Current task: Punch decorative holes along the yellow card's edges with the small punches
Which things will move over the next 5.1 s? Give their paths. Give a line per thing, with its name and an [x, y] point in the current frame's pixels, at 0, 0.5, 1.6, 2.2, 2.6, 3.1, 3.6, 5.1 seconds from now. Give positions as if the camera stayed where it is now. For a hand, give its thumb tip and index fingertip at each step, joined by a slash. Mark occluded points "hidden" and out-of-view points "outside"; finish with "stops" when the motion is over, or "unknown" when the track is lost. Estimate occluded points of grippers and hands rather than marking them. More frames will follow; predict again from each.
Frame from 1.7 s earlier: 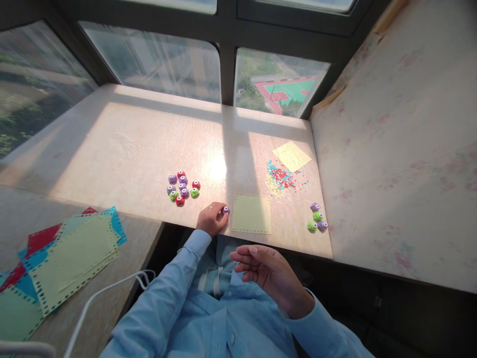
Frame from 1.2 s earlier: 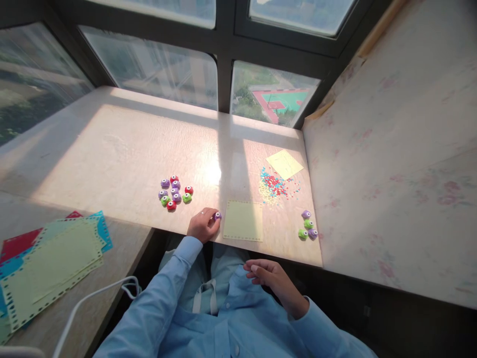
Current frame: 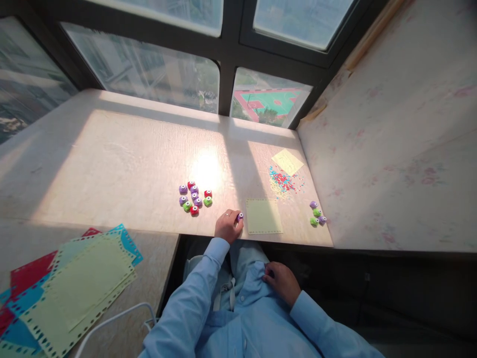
small purple punch: [240, 217] [241, 215] hidden [224, 207] [225, 208] [228, 208] [230, 208] [238, 211]
right hand: [266, 277]/[265, 278] [273, 292]/[274, 294] [248, 237]/[243, 225] [237, 224]/[237, 213] [264, 218]/[264, 221] [294, 205]/[295, 206] [297, 206]/[298, 207] [287, 221]/[289, 216]

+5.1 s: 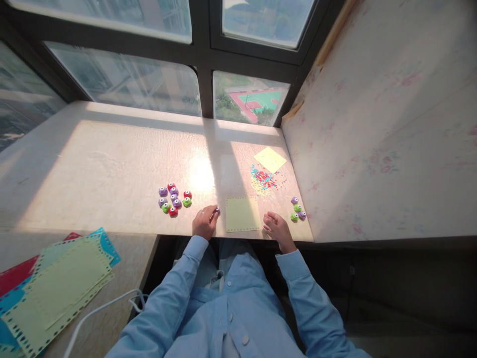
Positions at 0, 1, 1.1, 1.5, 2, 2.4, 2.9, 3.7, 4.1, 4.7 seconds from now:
left hand: [216, 212]/[218, 207] [220, 214]/[220, 208] [220, 215]/[220, 208] [226, 219]/[221, 208] [226, 220]/[221, 208] [225, 219]/[221, 208] [227, 220]/[221, 208] [218, 212]/[221, 206] [219, 213]/[221, 207] [223, 212]/[222, 207]
right hand: [263, 218]/[267, 213] [249, 210]/[247, 211] [244, 211]/[242, 212] [234, 220]/[232, 213] [240, 219]/[238, 210] [243, 209]/[249, 197] [247, 210]/[247, 211] [256, 207]/[260, 213] [254, 208]/[257, 214] [253, 206]/[253, 206]

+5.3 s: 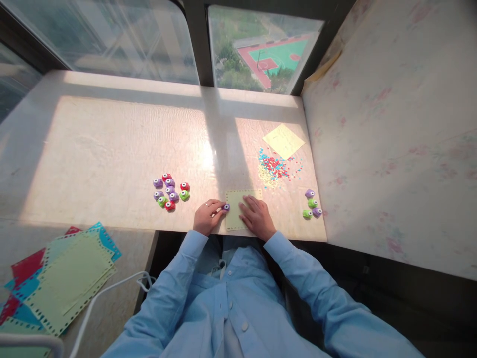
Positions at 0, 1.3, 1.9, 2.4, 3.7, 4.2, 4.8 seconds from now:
left hand: [225, 209]/[226, 205] [227, 206]/[225, 200] [225, 206]/[225, 201] [225, 204]/[221, 197] [230, 195]/[216, 212] [232, 198]/[218, 210] [232, 199]/[222, 204]
right hand: [241, 215]/[239, 205] [243, 215]/[239, 205] [244, 211]/[242, 200] [262, 203]/[263, 196] [268, 205]/[264, 208] [269, 206]/[263, 209] [265, 207]/[262, 212]

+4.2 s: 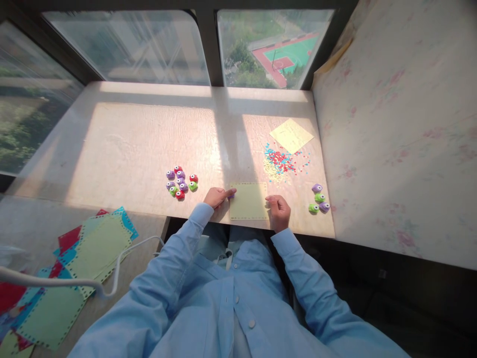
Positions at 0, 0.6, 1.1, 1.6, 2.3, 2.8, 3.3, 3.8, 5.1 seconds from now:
small purple punch: [232, 194] [232, 194] [229, 195] [222, 195] [239, 200] [276, 210] [277, 193] [274, 191] [271, 187]
left hand: [236, 189]/[222, 200] [236, 191]/[227, 195] [236, 189]/[226, 197] [221, 186]/[215, 193] [242, 202]/[238, 198] [269, 216]/[274, 210] [264, 204]/[258, 192] stops
right hand: [272, 197]/[266, 200] [267, 198]/[265, 204] [259, 200]/[259, 204] [265, 199]/[265, 202] [257, 209]/[254, 207] [271, 209]/[274, 205] [276, 197]/[273, 189] [273, 194]/[269, 187] [270, 190]/[268, 182]

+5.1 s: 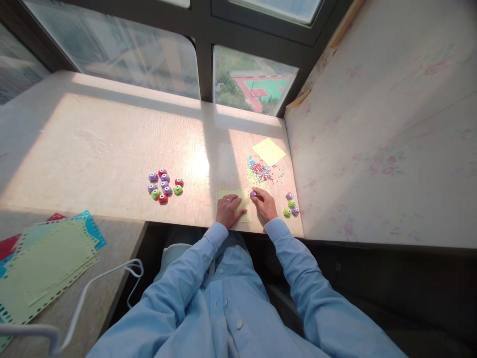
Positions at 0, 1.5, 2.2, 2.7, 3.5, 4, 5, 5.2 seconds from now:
right hand: [253, 196]/[251, 189] [250, 200]/[248, 194] [251, 200]/[249, 196] [250, 201]/[248, 199] [251, 201]/[248, 198] [251, 200]/[248, 198] [246, 193]/[254, 199] [247, 192]/[254, 200]

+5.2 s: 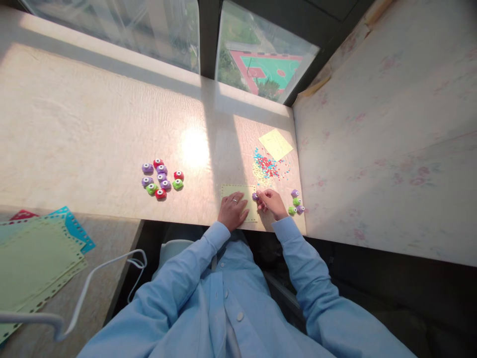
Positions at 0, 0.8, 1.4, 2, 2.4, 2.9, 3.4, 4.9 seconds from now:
small purple punch: [255, 197] [254, 197] [254, 197] [258, 194] [284, 193] [288, 197] stops
small red punch: [161, 194] [161, 194] [161, 194] [161, 194] [161, 194] [161, 194] [160, 195] [214, 202]
left hand: [247, 209]/[248, 203] [247, 209]/[248, 203] [247, 209]/[247, 203] [246, 209]/[247, 203] [246, 208]/[247, 203] [246, 210]/[248, 202] [167, 196]/[166, 188] [215, 206]/[214, 203]
right hand: [255, 190]/[260, 198] [254, 190]/[261, 206] [254, 190]/[259, 205] [257, 197]/[257, 193] [283, 195]/[282, 193] [267, 209]/[265, 205] [264, 209]/[262, 207] [258, 211]/[259, 205]

